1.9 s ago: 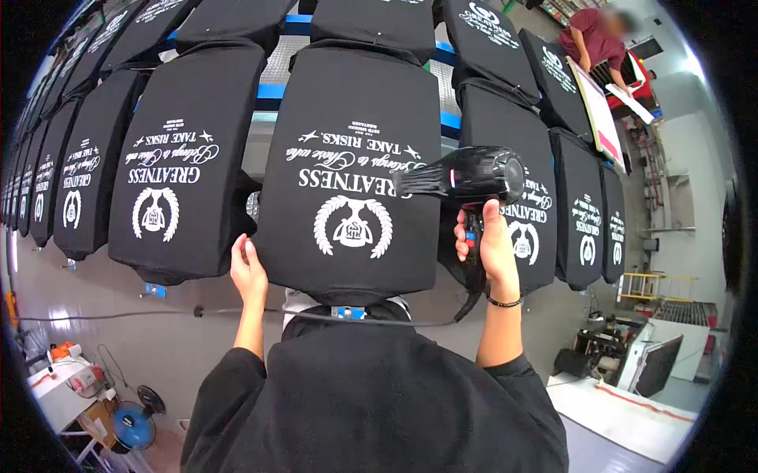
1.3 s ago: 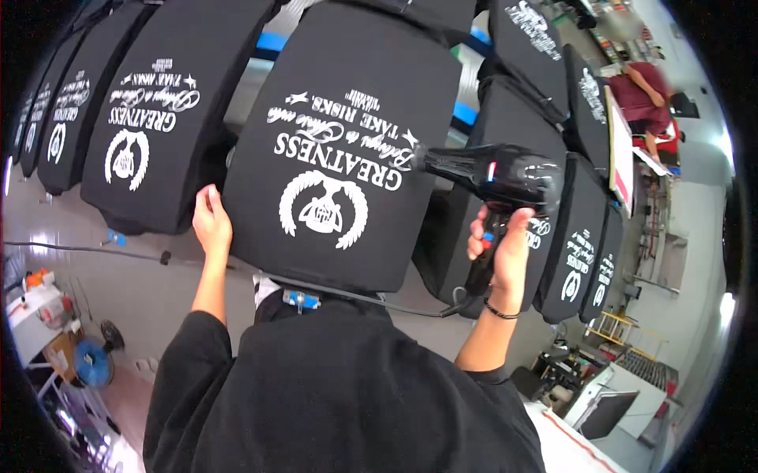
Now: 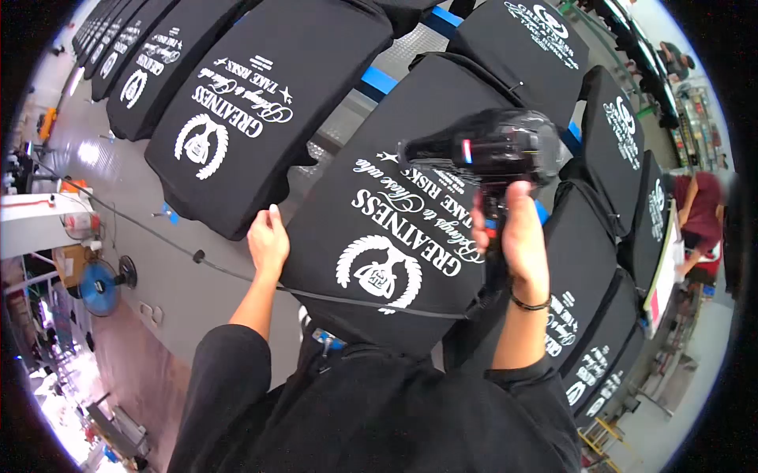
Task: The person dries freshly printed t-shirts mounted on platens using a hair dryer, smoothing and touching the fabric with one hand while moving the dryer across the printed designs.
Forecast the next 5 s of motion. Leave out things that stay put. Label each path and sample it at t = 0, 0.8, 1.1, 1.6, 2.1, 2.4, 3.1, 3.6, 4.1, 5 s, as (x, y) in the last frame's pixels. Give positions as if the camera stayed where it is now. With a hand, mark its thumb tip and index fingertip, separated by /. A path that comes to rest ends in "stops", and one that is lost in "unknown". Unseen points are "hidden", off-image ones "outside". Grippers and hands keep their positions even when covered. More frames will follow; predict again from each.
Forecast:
black hair dryer: (497, 149) (551, 228) (545, 219) (556, 301) (464, 297) (517, 371) (569, 435) (570, 438) (574, 411) (578, 410)
left hand: (273, 205)/(273, 220) (275, 206)/(274, 218) (274, 207)/(272, 221) (273, 209)/(272, 220) (267, 212)/(272, 212) (263, 263)/(263, 251) (253, 339)/(239, 342) (429, 380)/(431, 371) (463, 358)/(461, 346) (492, 375)/(494, 370)
right hand: (512, 181)/(477, 208) (545, 262)/(509, 269) (550, 254)/(507, 261) (553, 327)/(520, 324) (455, 327)/(429, 334) (493, 391)/(469, 391) (563, 454)/(539, 439) (565, 454)/(548, 444) (567, 429)/(548, 423) (572, 429)/(552, 421)

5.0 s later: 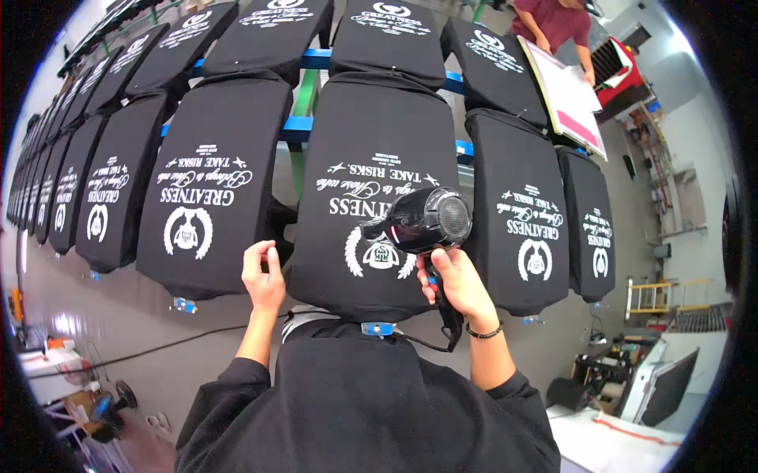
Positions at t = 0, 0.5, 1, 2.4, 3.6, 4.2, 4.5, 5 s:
black hair dryer: (426, 221) (365, 286) (313, 333) (396, 246) (423, 278) (441, 204) (377, 209) (433, 195)
left hand: (271, 249)/(271, 243) (405, 355)/(370, 311) (340, 361)/(333, 361) (416, 278)/(402, 276) (442, 307)/(428, 305) (452, 240)/(437, 234) (402, 245)/(385, 239) (442, 231)/(427, 224)
right hand: (435, 249)/(419, 269) (389, 336)/(368, 319) (421, 276)/(416, 270) (445, 214)/(450, 194) (454, 210)/(456, 193) (455, 175)/(452, 167) (451, 173)/(448, 168) (454, 168)/(453, 170)

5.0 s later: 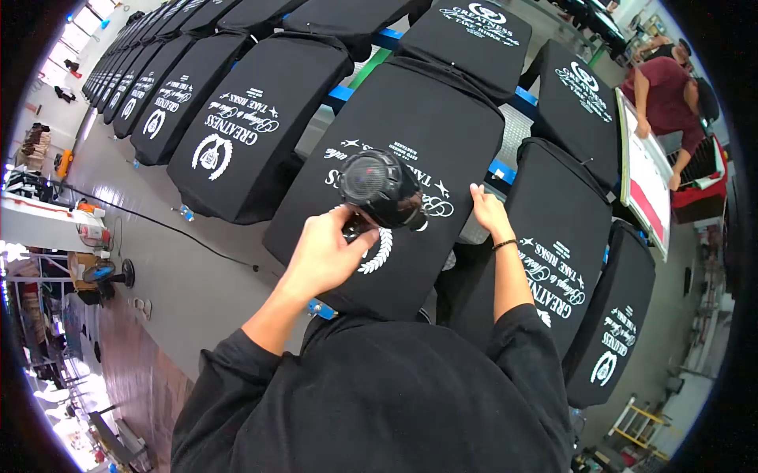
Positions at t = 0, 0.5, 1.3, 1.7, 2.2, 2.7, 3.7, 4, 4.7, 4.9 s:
black hair dryer: (380, 189) (289, 126) (412, 158) (432, 161) (309, 96) (434, 135) (390, 118) (323, 114) (300, 238) (289, 285)
left hand: (370, 231)/(364, 219) (287, 163)/(282, 156) (400, 196)/(395, 186) (418, 198)/(410, 188) (308, 129)/(297, 130) (420, 171)/(407, 160) (385, 158)/(377, 147) (324, 149)/(315, 143) (305, 276)/(298, 271) (303, 321)/(293, 313)
right hand: (472, 185)/(477, 190) (471, 187)/(477, 189) (476, 184)/(480, 195) (478, 179)/(475, 195) (478, 181)/(475, 197) (486, 184)/(477, 196) (462, 241)/(451, 235) (458, 239)/(448, 237) (450, 267)/(441, 258) (444, 288)/(436, 278)

